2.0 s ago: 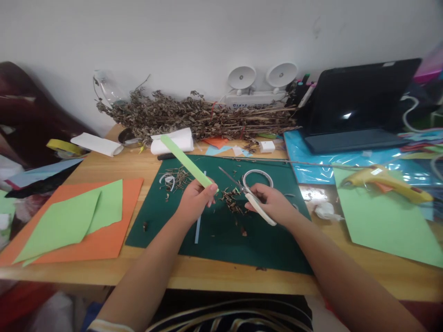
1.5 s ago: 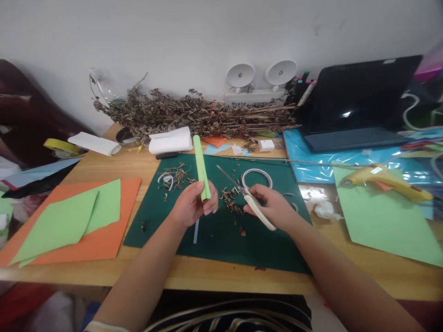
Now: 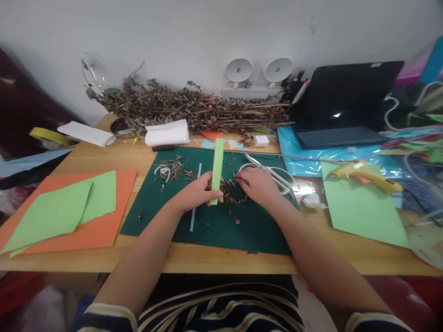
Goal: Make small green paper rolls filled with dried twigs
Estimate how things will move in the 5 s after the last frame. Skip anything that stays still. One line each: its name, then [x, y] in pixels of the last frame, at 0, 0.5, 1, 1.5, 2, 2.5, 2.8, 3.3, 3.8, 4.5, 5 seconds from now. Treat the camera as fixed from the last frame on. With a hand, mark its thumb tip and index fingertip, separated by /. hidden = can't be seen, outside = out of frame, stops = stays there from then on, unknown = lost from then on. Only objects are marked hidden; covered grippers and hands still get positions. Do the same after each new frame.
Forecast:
green paper roll: [217, 171] [210, 169] [202, 160] [204, 163] [209, 202] [214, 210] stops
left hand: [224, 193]/[222, 185] [210, 171]/[211, 183] [202, 166]/[205, 176] [211, 173]/[209, 174] [222, 179]/[224, 187] [224, 178]/[225, 197] [227, 181]/[230, 195] [232, 187]/[232, 193] [231, 188]/[230, 195] [232, 188]/[230, 193] [233, 193]/[228, 196]
right hand: [243, 179]/[239, 178] [233, 181]/[234, 182] [241, 177]/[239, 179] [241, 179]/[238, 174] [239, 181]/[240, 181] [241, 180]/[241, 179] [242, 180]/[244, 181] [237, 185]/[239, 186] [236, 185]/[238, 184] stops

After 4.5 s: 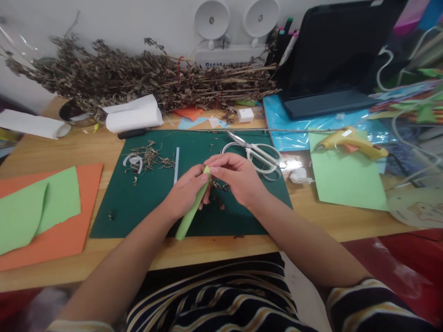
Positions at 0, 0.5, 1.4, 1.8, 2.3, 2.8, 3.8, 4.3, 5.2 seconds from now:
green paper roll: [194, 204] [194, 201] [194, 198] [191, 202] [190, 199] [189, 199] [202, 197] [203, 198] [175, 202]
left hand: [209, 173]/[209, 179] [211, 179]/[206, 182] [211, 181]/[206, 185] [211, 180]/[203, 189] [209, 180]/[202, 188] [208, 181]/[202, 190] [212, 197]/[211, 205] [212, 199]/[207, 207] [198, 172]/[206, 179]
right hand: [211, 169]/[214, 169] [209, 171]/[214, 169] [213, 170]/[214, 173] [209, 174]/[212, 174] [214, 175]/[212, 175] [213, 175]/[210, 177] [217, 196]/[216, 199] [216, 197]/[215, 202] [254, 157]/[260, 153]

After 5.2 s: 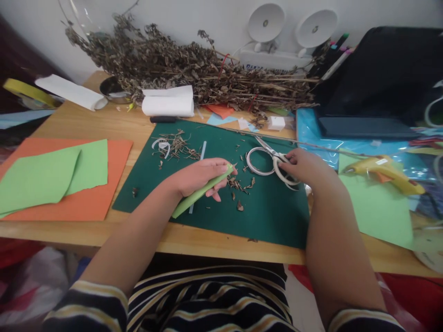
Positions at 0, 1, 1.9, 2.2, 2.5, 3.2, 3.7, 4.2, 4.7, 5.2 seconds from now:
green paper roll: [203, 191] [194, 177] [194, 176] [194, 176] [194, 176] [195, 175] [195, 175] [184, 171] [189, 174] [182, 175]
white-handled scissors: [277, 158] [252, 163] [251, 166] [251, 167] [251, 167] [264, 156] [276, 145] [274, 145] [251, 159] [248, 161]
left hand: [232, 167]/[236, 176] [213, 150]/[216, 156] [215, 152]/[215, 158] [214, 152]/[214, 159] [215, 152]/[215, 159] [214, 150]/[217, 156] [205, 145]/[211, 144] [191, 134]/[201, 138] [195, 133]/[205, 147] [193, 135]/[199, 148]
right hand: [279, 165]/[285, 163] [259, 172]/[252, 168] [258, 175]/[251, 170] [258, 175]/[250, 171] [259, 176]/[250, 172] [265, 166]/[262, 161] [270, 156]/[274, 150] [266, 158]/[272, 152] [248, 174]/[256, 160] [245, 174]/[252, 164]

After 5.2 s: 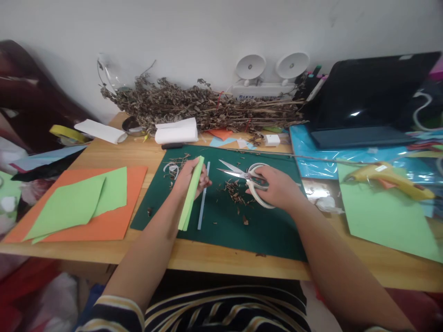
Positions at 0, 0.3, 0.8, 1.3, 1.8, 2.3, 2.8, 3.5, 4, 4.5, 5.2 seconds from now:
green paper roll: [191, 194] [198, 196] [199, 197] [198, 194] [198, 199] [197, 201] [194, 205] [195, 205] [195, 207] [195, 207] [187, 184]
white-handled scissors: [248, 177] [249, 177] [250, 175] [251, 171] [227, 204] [228, 199] [234, 188] [236, 189] [237, 190] [233, 197] [230, 205]
left hand: [198, 159]/[204, 170] [204, 161]/[209, 169] [205, 160]/[210, 171] [192, 155]/[197, 162] [201, 157]/[208, 169] [204, 159]/[209, 171] [204, 161]/[210, 177] [210, 164]/[215, 168] [211, 167]/[211, 172] [208, 166]/[210, 171] [163, 153]/[169, 157]
right hand: [247, 189]/[253, 179] [248, 189]/[253, 179] [250, 187]/[255, 176] [250, 183]/[256, 176] [231, 215]/[229, 200] [234, 205]/[232, 196] [235, 197]/[239, 187] [241, 199]/[239, 187] [246, 198]/[243, 188] [242, 205]/[238, 197] [233, 215]/[233, 206]

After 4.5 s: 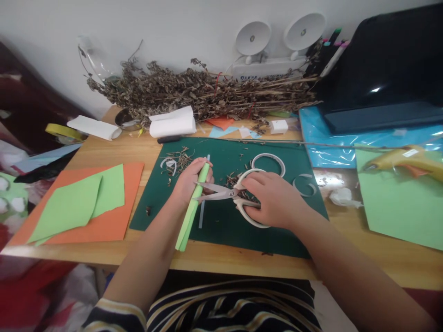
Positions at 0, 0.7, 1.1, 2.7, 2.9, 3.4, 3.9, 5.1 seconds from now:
green paper roll: [193, 207] [184, 181] [179, 176] [210, 169] [218, 161] [239, 178] [225, 176] [235, 183]
white-handled scissors: [235, 194] [233, 202] [235, 187] [248, 162] [260, 156] [262, 153] [231, 185] [236, 190]
left hand: [206, 160]/[208, 166] [154, 149]/[162, 153] [146, 150]/[157, 153] [169, 150]/[182, 160] [193, 148]/[187, 158] [240, 192]/[233, 191] [224, 188]/[218, 199] [229, 183]/[216, 196]
right hand: [245, 202]/[240, 193] [236, 213]/[235, 203] [237, 199]/[242, 194] [239, 188]/[248, 174] [249, 176]/[256, 165] [263, 176]/[259, 165] [240, 194]/[241, 189] [269, 178]/[265, 187]

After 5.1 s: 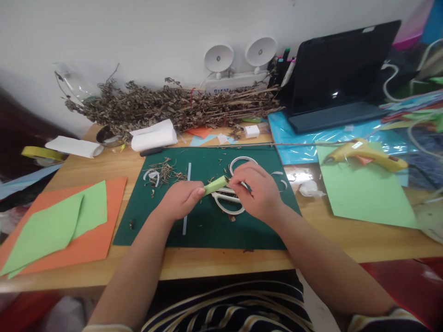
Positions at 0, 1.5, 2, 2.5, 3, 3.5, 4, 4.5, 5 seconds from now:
green paper roll: [211, 187] [214, 189] [209, 188] [210, 189] [208, 187] [207, 186] [195, 187] [178, 188] [178, 185]
white-handled scissors: [220, 194] [220, 194] [220, 194] [220, 194] [220, 194] [220, 194] [217, 190] [220, 175] [228, 172]
small dried twig: [228, 180] [237, 187] [229, 184] [228, 187] [229, 187] [220, 188] hidden hidden hidden
left hand: [204, 188]/[196, 202] [209, 192]/[209, 190] [200, 192]/[198, 193] [200, 193]/[197, 194] [197, 189]/[198, 186] [199, 188]/[203, 186] unknown
right hand: [235, 180]/[231, 188] [239, 179]/[235, 187] [233, 180]/[230, 185] [228, 186]/[226, 191] [231, 184]/[232, 194] [223, 187]/[225, 197] [226, 202]/[229, 191] [228, 189]/[229, 185] [226, 188]/[224, 174]

